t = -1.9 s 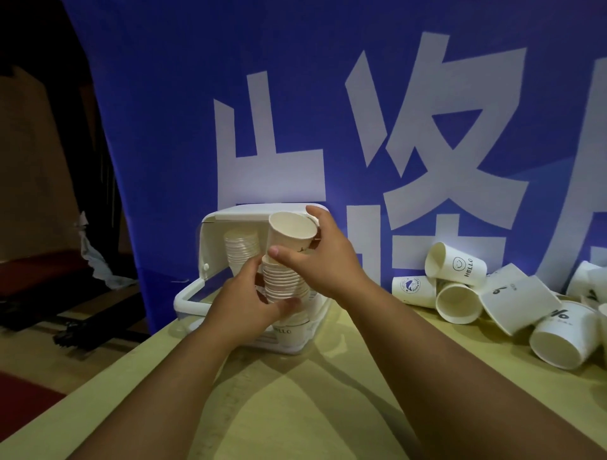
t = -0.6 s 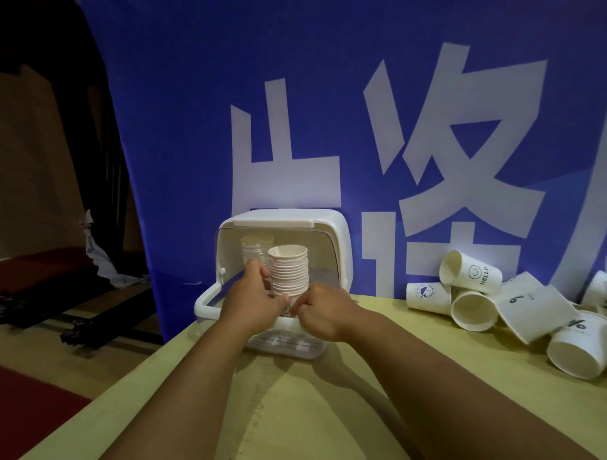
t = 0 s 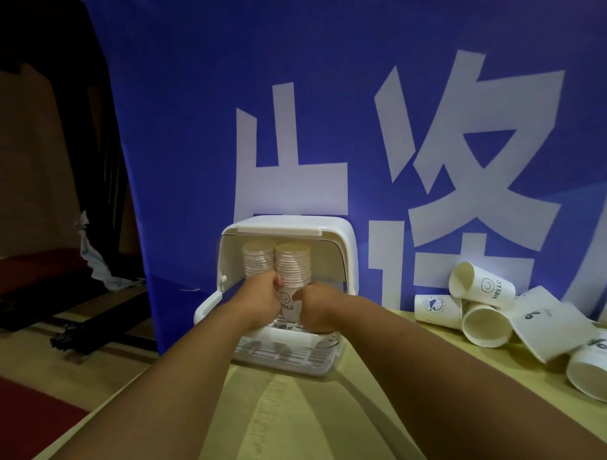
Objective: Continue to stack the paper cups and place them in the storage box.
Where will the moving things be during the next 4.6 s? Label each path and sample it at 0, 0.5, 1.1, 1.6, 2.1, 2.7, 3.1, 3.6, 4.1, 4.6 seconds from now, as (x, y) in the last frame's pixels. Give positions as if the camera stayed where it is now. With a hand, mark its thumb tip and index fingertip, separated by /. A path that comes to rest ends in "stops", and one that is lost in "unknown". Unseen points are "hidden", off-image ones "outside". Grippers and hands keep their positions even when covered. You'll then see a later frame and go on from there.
paper cup with percent sign: (555, 332) (555, 332) (555, 332) (555, 332) (566, 335) (499, 369) (486, 406) (490, 408) (460, 358) (306, 286)
paper cup with percent sign: (591, 368) (591, 368) (591, 368) (591, 368) outside (594, 355) (579, 366) (571, 366) (534, 356) (372, 271)
left hand: (277, 301)/(284, 293) (307, 316)/(317, 320) (515, 426)/(502, 390) (539, 378)/(539, 348) (529, 374)/(551, 341) (527, 321)/(509, 333) (526, 381)/(488, 373) (541, 434)/(479, 335) (493, 395)/(448, 303) (326, 299)/(295, 251)
right hand: (306, 317)/(295, 300) (363, 317)/(351, 314) (597, 432)/(595, 422) (583, 407)/(586, 365) outside/(600, 359) (603, 420)/(598, 387) (590, 425)/(582, 418) (570, 398)/(591, 357) (516, 356)/(560, 327) (365, 263)/(389, 244)

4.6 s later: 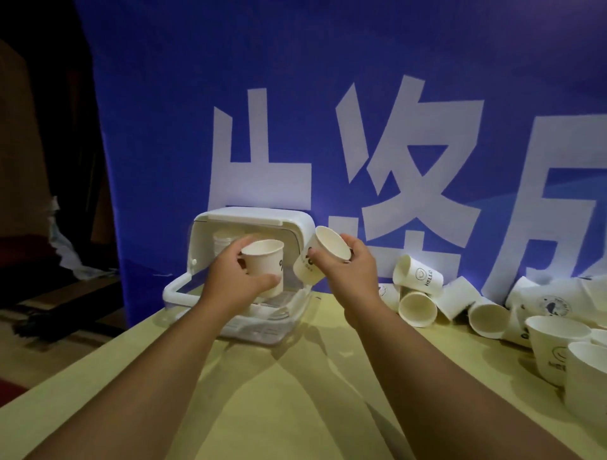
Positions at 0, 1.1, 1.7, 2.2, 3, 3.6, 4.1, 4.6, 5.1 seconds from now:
paper cup with percent sign: (265, 267) (269, 310) (270, 320) (271, 317) hidden hidden hidden hidden hidden
paper cup with percent sign: (321, 255) (277, 271) (270, 284) (271, 301) stops
paper cup with blue logo: (387, 296) (387, 296) (387, 296) (387, 296) (387, 296) (387, 296) (386, 303) (337, 292) (263, 259)
white printed paper cup: (417, 308) (417, 308) (417, 308) (417, 308) (417, 308) (425, 305) (429, 301) (391, 291) (345, 261)
left hand: (279, 277)/(256, 236) (269, 301)/(259, 268) (276, 307)/(264, 255) (274, 309)/(262, 275) (337, 342)/(345, 336) (380, 326)/(408, 292) (373, 321)/(374, 302) (352, 304)/(325, 299) (269, 259)/(254, 259)
right hand: (312, 247)/(336, 233) (267, 266)/(299, 237) (280, 260)/(276, 262) (284, 282)/(282, 281) (407, 321)/(413, 305) (432, 307)/(437, 308) (415, 296)/(440, 290) (375, 285)/(410, 261) (334, 255)/(361, 234)

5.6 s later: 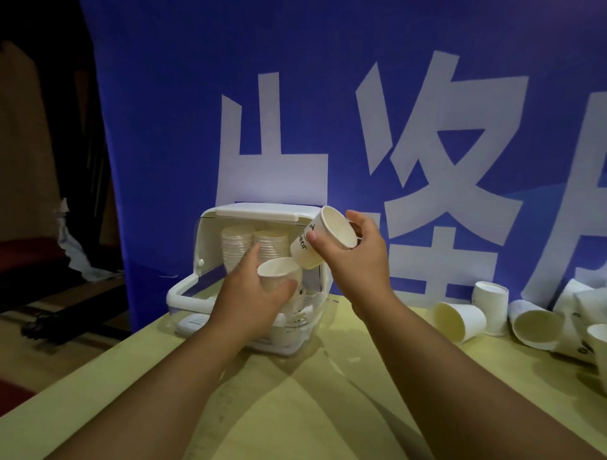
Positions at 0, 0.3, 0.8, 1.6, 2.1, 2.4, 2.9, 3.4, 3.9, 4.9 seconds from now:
paper cup with blue logo: (281, 282) (288, 298) hidden hidden hidden hidden hidden hidden hidden hidden
white printed paper cup: (322, 237) (309, 242) (286, 279) (286, 296) (288, 292) (288, 292) (288, 292) (288, 292) hidden hidden
HELLO smiley paper cup: (460, 322) (460, 322) (460, 322) (460, 322) (460, 322) (460, 322) (451, 322) (392, 304) (280, 249) (285, 288)
paper cup with blue logo: (535, 325) (535, 325) (535, 325) (535, 325) (535, 325) (535, 325) (540, 315) (518, 272) (407, 262) (305, 242)
left hand: (295, 277)/(268, 240) (304, 299)/(290, 281) (305, 313)/(286, 285) (303, 293)/(283, 268) (379, 366)/(392, 363) (483, 371)/(494, 338) (471, 353)/(455, 308) (429, 317)/(400, 302) (283, 249)/(268, 264) (307, 299)/(290, 272)
right hand: (310, 228)/(346, 207) (291, 241)/(329, 212) (285, 259)/(303, 239) (349, 269)/(338, 282) (530, 305)/(520, 315) (510, 301)/(493, 306) (519, 305)/(512, 311) (526, 290)/(527, 284) (428, 264)/(429, 264) (323, 239)/(319, 239)

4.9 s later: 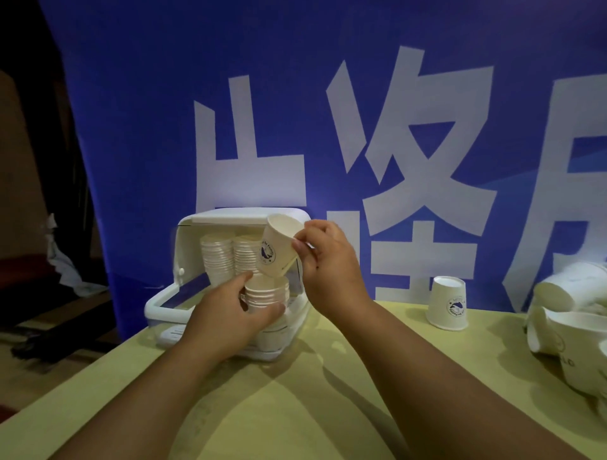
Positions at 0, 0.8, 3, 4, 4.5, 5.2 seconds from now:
paper cup with blue logo: (279, 246) (267, 291) (263, 290) hidden hidden hidden
paper cup with blue logo: (448, 303) (448, 303) (439, 304) (251, 242) (266, 279) hidden
paper cup with percent sign: hidden hidden (577, 314) (410, 293) (323, 228) (270, 264)
left hand: (284, 303)/(267, 276) (275, 304)/(255, 267) (446, 330)/(428, 293) (273, 263)/(222, 218) (282, 286)/(241, 245) (282, 304)/(255, 273)
right hand: (296, 241)/(292, 241) (288, 288)/(278, 273) (494, 338)/(564, 312) (392, 290)/(429, 253) (319, 221)/(346, 209) (270, 243)/(294, 225)

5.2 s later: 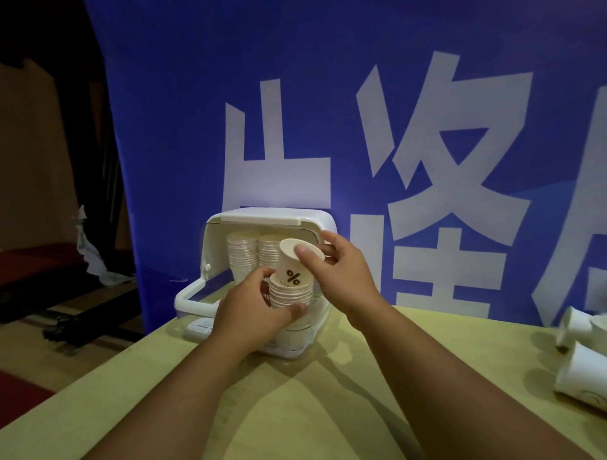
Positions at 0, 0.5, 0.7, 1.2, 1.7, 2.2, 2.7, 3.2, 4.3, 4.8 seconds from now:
paper cup with percent sign: (297, 265) (288, 285) (289, 284) (288, 284) (288, 284) (288, 284) (288, 284) (288, 284) hidden hidden
HELLO smiley paper cup: (583, 377) (583, 377) (583, 377) (583, 377) (583, 377) (552, 371) (405, 324) (279, 239) (290, 288) hidden
paper cup with bear print: outside outside outside outside outside outside (494, 362) (358, 264) (302, 254) (286, 266)
left hand: (307, 304)/(281, 272) (308, 304)/(279, 269) (303, 299)/(274, 268) (418, 368)/(413, 374) outside/(561, 347) (547, 365)/(541, 369) (420, 325)/(392, 322) (283, 235)/(250, 214) (297, 306)/(283, 261) (299, 306)/(264, 239)
right hand: (298, 245)/(321, 227) (304, 268)/(305, 264) (322, 271)/(314, 277) (471, 316)/(465, 332) outside outside (470, 337)/(489, 339) (347, 241)/(364, 235) (288, 251)/(305, 230) (307, 241)/(315, 223)

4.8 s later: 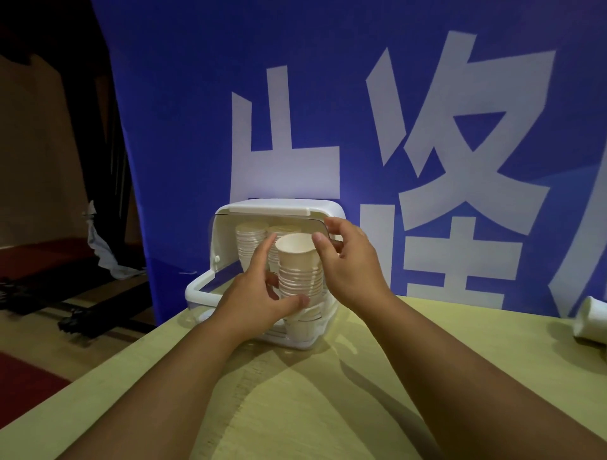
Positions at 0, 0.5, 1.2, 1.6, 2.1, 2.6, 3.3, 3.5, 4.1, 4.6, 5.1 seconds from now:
paper cup with bear print: (297, 256) (300, 271) (300, 271) (300, 271) (300, 271) (300, 271) (300, 271) (300, 271) (300, 271) hidden hidden
white paper cup with small print: outside outside outside outside outside outside (382, 328) (334, 291) (280, 240) (292, 251) (299, 275)
paper cup with percent sign: outside outside outside outside outside outside (524, 364) (435, 308) (348, 228) (345, 224) (317, 228)
left hand: (309, 296)/(273, 229) (299, 283)/(286, 247) (405, 332)/(397, 353) outside outside outside (454, 382)/(379, 299) (374, 315)/(314, 254) (291, 242)/(260, 214) (307, 253)/(287, 219) (319, 281)/(293, 238)
right hand: (317, 231)/(325, 213) (317, 254)/(314, 251) (486, 341)/(478, 347) outside unknown

